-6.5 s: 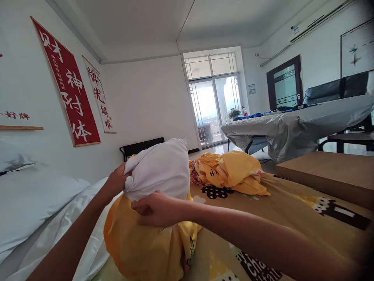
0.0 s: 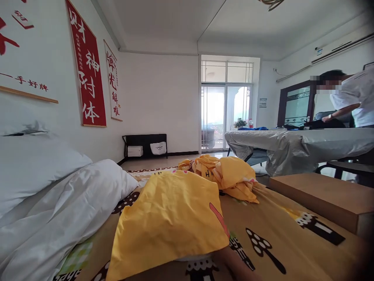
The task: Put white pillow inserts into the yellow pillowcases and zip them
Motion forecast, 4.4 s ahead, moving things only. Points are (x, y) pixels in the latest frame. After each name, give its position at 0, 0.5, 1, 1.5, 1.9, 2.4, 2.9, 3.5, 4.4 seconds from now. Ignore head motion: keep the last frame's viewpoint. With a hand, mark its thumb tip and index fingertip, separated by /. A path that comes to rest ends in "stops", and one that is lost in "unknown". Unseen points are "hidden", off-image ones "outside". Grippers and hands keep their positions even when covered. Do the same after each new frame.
white pillow insert: (187, 258) (158, 165) (161, 171) (165, 178) (166, 178) (168, 178) (144, 198) (139, 206) (150, 198)
yellow pillowcase: (169, 219) (162, 202) (171, 212) (181, 223) (175, 219) (196, 217) (184, 181) (189, 184) (109, 159)
right hand: (191, 228)/(190, 217) (183, 136)/(185, 137) unknown

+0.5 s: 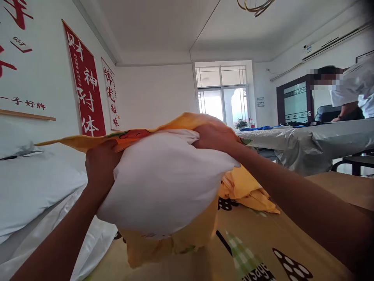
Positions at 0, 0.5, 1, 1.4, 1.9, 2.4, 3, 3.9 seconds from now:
white pillow insert: (164, 183) (168, 191) (173, 199) (174, 201) (177, 203) (150, 234) (145, 243) (157, 228)
yellow pillowcase: (172, 234) (185, 247) (199, 261) (191, 257) (218, 250) (196, 201) (203, 205) (104, 186)

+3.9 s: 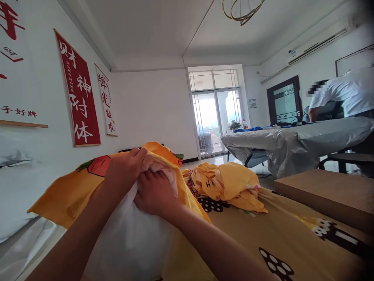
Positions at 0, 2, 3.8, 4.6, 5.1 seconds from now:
white pillow insert: (137, 234) (158, 240) (146, 200) (165, 221) (165, 221)
yellow pillowcase: (82, 195) (208, 262) (184, 241) (193, 241) (193, 239)
left hand: (138, 156)/(140, 160) (129, 260)/(132, 255) unknown
right hand: (136, 190)/(137, 174) (180, 216)/(180, 218) (207, 178)/(216, 186) (209, 203)/(208, 196) (214, 212)/(211, 200)

